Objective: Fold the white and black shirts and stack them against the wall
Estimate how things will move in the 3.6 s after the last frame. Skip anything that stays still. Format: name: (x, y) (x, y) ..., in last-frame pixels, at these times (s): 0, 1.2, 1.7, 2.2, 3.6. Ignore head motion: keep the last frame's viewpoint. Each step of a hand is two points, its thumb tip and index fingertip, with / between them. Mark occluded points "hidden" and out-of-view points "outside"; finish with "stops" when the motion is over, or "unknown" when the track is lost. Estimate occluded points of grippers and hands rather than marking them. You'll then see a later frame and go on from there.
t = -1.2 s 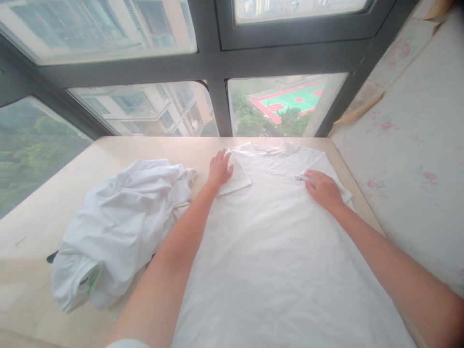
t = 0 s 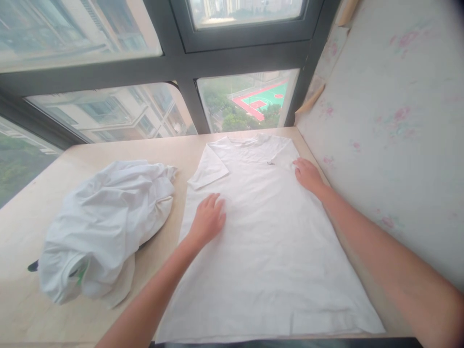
white T-shirt with small chest logo: (261, 224) (255, 224) (256, 224) (240, 230) (233, 230)
right hand: (297, 168)/(291, 163) (287, 148)/(290, 148) (288, 146)/(290, 146) unknown

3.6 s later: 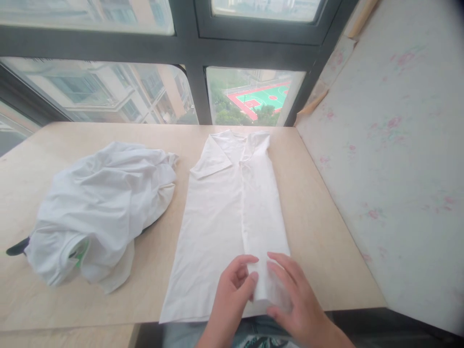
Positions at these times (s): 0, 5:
right hand: (270, 295)/(269, 261) (270, 167)/(270, 160)

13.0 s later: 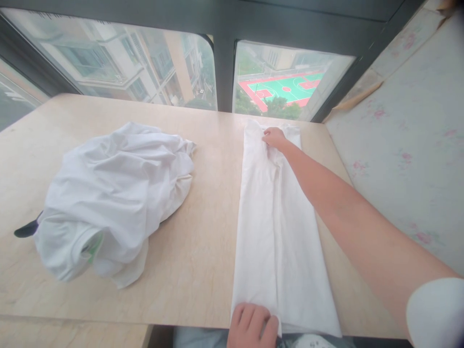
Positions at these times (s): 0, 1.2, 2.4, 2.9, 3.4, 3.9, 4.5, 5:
white T-shirt with small chest logo: (277, 217) (283, 218) (287, 221) (288, 223) (285, 223) stops
left hand: (263, 320)/(274, 329) (272, 327)/(279, 320) (273, 324)/(281, 321) (279, 334)/(287, 330) (278, 336)/(285, 332) (282, 339)/(292, 336) (278, 343)/(289, 341) (254, 328)/(271, 316)
right hand: (265, 141)/(263, 138) (332, 324)/(319, 312) (316, 327)/(303, 313) (309, 335)/(295, 329) (287, 248)/(282, 240) (274, 214)/(270, 208) (279, 228)/(272, 212) (291, 272)/(283, 257)

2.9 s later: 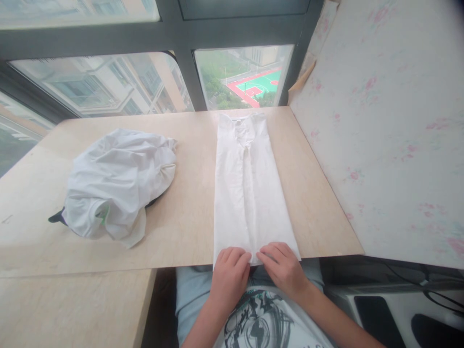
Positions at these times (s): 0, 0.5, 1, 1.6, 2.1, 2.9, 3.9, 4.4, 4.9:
white T-shirt with small chest logo: (250, 186) (248, 186) (249, 186) (248, 186) (248, 188) (250, 190) (250, 198) (256, 192) (256, 186)
left hand: (245, 261)/(251, 259) (244, 262)/(249, 259) (246, 262)/(253, 259) (245, 268)/(253, 265) (229, 263)/(242, 253) (226, 270)/(235, 264) (229, 168)/(228, 160) (226, 166)/(223, 155) (227, 166)/(223, 156)
right hand: (267, 258)/(257, 256) (249, 203)/(247, 200) (241, 183)/(239, 179) (246, 192)/(240, 181) (256, 222)/(251, 213) (288, 260)/(275, 253) (238, 169)/(235, 170) (220, 122)/(219, 116) (218, 119)/(217, 119)

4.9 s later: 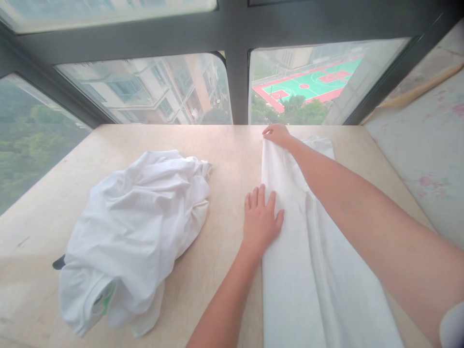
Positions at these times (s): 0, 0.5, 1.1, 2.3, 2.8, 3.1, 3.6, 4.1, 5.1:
white T-shirt with small chest logo: (312, 237) (311, 237) (312, 236) (310, 241) (304, 240) (301, 240) (303, 242) (306, 251) (337, 291)
left hand: (281, 212)/(275, 193) (281, 211)/(274, 193) (280, 211)/(275, 193) (277, 210)/(273, 193) (314, 179)/(309, 177) (305, 178)/(304, 180) (322, 181)/(317, 176) (336, 233)/(325, 207) outside
right hand: (265, 136)/(263, 135) (268, 136)/(267, 134) (274, 130)/(275, 132) (313, 150)/(308, 144) (304, 151)/(306, 142) (306, 149)/(305, 142) (304, 151)/(306, 142) (306, 151)/(307, 141) outside

